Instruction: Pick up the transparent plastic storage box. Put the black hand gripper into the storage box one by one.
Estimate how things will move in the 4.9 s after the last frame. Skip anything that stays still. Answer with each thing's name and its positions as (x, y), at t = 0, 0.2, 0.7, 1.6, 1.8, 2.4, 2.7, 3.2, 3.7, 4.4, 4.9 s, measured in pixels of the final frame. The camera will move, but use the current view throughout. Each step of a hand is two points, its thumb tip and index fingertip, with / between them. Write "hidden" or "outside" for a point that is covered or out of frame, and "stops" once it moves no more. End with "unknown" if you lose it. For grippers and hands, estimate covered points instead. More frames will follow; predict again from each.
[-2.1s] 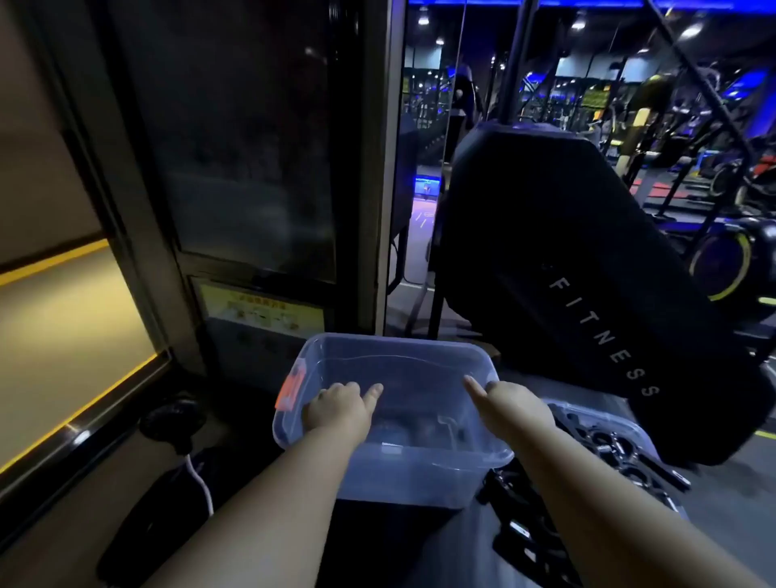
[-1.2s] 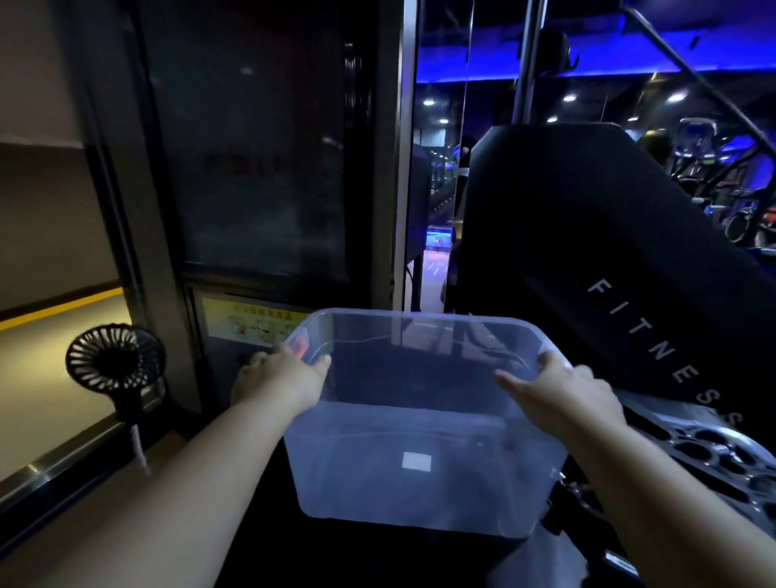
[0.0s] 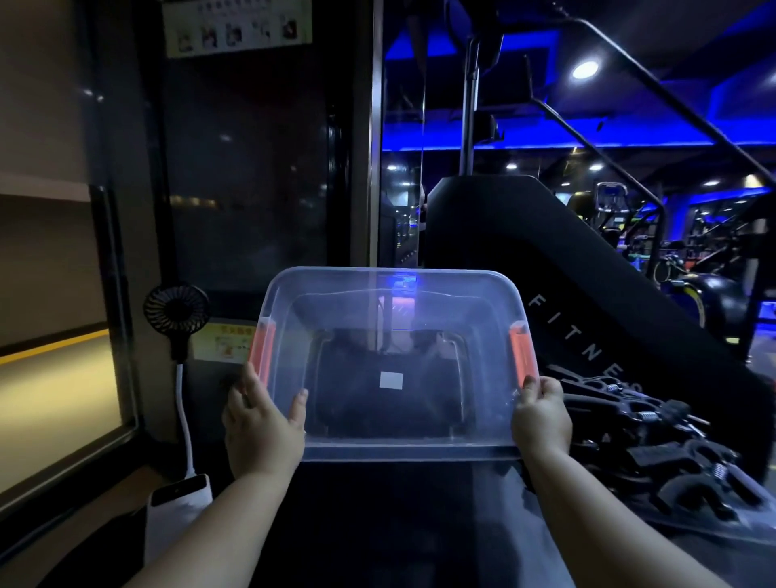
clear plastic storage box with orange latches: (392, 364) (391, 361) (387, 361) (384, 362) (385, 362) (385, 364) (375, 366) (377, 367) (376, 366) (373, 371) (374, 372)
left hand: (303, 398)/(247, 371) (300, 399)/(251, 371) (300, 402)/(252, 373) (368, 430)/(360, 449) (371, 434)/(362, 451) (369, 441)/(352, 454) (367, 441)/(363, 450) (382, 445)/(384, 453) (379, 444)/(382, 452) (386, 454)/(389, 456) (392, 451)/(393, 455)
right hand: (534, 377)/(526, 390) (530, 376)/(522, 387) (518, 375)/(513, 383) (508, 384)/(501, 390) (508, 387)/(500, 390) (500, 398)/(498, 394) (489, 393)/(489, 383) (490, 400)/(494, 388) (484, 412)/(498, 398) (581, 402)/(595, 390) (594, 407)/(605, 399)

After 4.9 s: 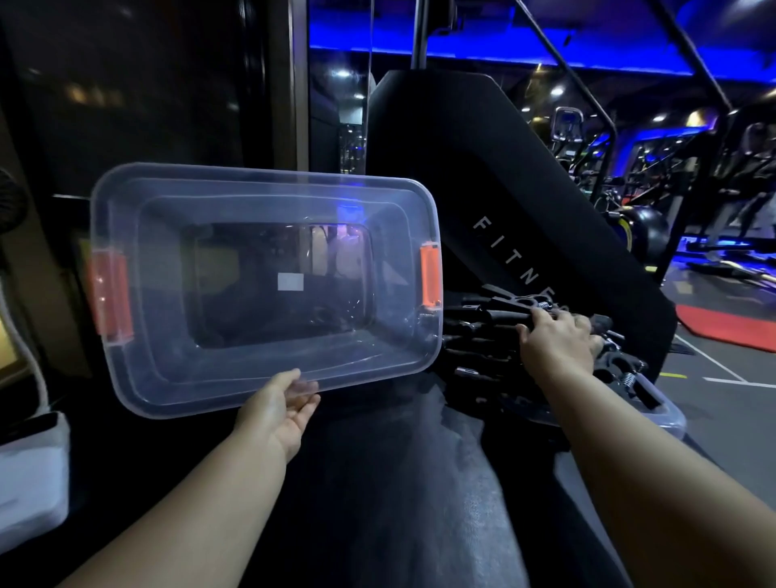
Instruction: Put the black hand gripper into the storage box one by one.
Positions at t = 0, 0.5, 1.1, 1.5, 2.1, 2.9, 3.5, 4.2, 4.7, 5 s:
black hand gripper: (540, 320) (541, 322) (457, 289) (378, 315) (368, 317) (376, 306) stops
left hand: (303, 374)/(303, 379) (295, 387)/(299, 385) (294, 383)/(304, 386) (295, 381)/(299, 383) (294, 380)/(295, 379) (284, 370)/(294, 380) (282, 367)/(289, 379) (283, 368)/(287, 380) (283, 367)/(291, 379) (277, 367)/(286, 381)
right hand: (523, 323)/(535, 315) (543, 335)/(535, 325) (456, 307)/(458, 284) (381, 329)/(381, 320) (374, 319)/(381, 320) (370, 317)/(386, 315) (365, 325)/(382, 325) (392, 314)/(377, 305) (389, 314)/(380, 312) (390, 313)/(383, 311)

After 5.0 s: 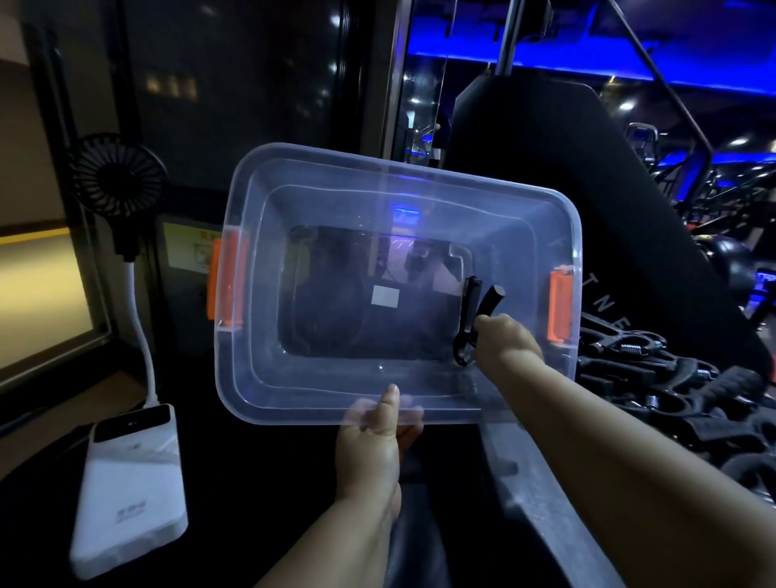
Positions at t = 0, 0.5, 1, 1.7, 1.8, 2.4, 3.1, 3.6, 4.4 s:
clear plastic storage box with orange latches: (390, 290) (400, 286) (400, 288) (412, 284) (412, 285) (403, 289) (395, 295) stops
black hand gripper: (768, 477) (768, 477) (768, 477) (768, 477) (768, 477) (768, 477) (768, 477) outside outside
right hand: (495, 337)/(484, 333) (492, 347)/(486, 341) (486, 349)/(487, 342) (604, 350)/(611, 359) (641, 359)/(648, 371) (642, 412)/(658, 404) (660, 412)/(678, 399) (705, 410)/(734, 414) (756, 413)/outside

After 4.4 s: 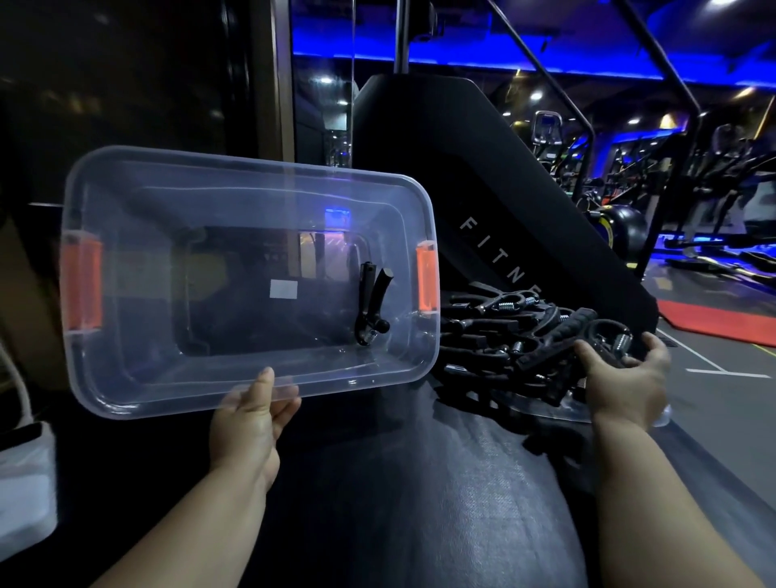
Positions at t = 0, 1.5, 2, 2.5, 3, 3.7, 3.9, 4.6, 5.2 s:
black hand gripper: (594, 352) (430, 382) (403, 356) (360, 301) (349, 308) (349, 305) stops
right hand: (579, 339)/(639, 336) (425, 365)/(433, 348) (414, 340)/(413, 297) (373, 284)/(374, 249) (360, 301)/(366, 256) (359, 297)/(366, 273) (359, 295)/(376, 256) (345, 318)/(354, 294) (341, 322)/(348, 308)

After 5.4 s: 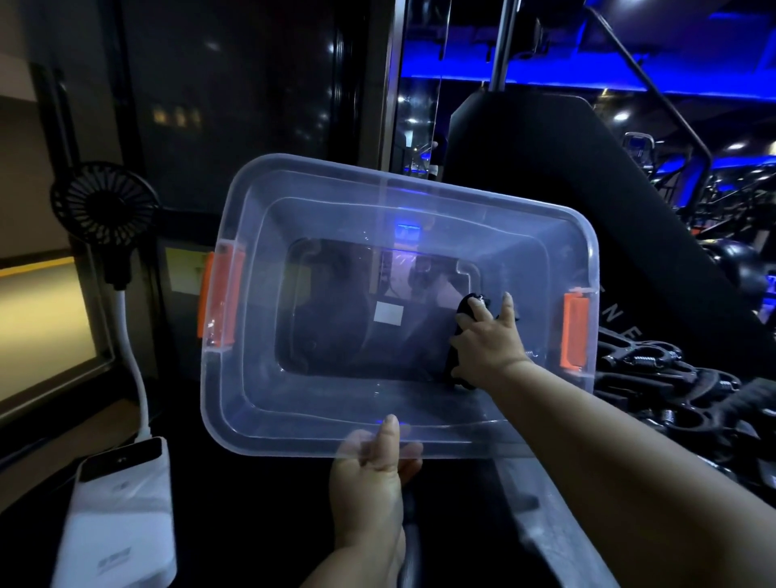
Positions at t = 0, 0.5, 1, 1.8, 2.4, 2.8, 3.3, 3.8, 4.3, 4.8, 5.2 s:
black hand gripper: hidden hidden hidden (630, 465) (630, 465) (643, 475) (640, 480) (647, 522) (641, 507) (651, 466) (646, 417)
right hand: (450, 361)/(456, 341) (444, 360)/(450, 320) (471, 351)/(483, 333) (666, 407)/(677, 407) (644, 443)/(667, 446) (632, 496)/(665, 459) (631, 489)/(650, 473) (647, 535)/(677, 529) (640, 527)/(634, 516) (669, 475)/(651, 469) (660, 423)/(648, 423)

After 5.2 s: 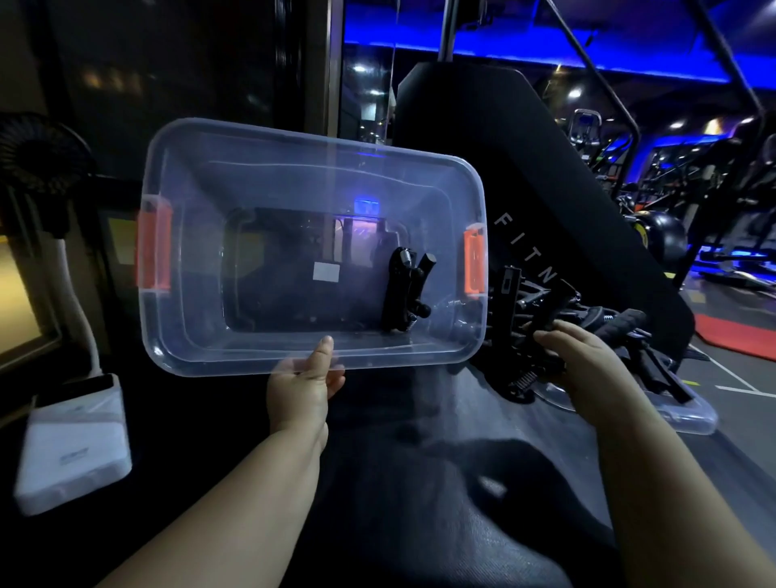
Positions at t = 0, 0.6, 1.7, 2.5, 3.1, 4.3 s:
black hand gripper: (526, 333) (419, 284) (393, 292) (390, 289) (390, 288) (403, 293)
right hand: (533, 335)/(523, 335) (418, 293)/(423, 295) (397, 282)/(404, 285) (376, 313)/(368, 298) (371, 315)/(365, 291) (510, 363)/(524, 344)

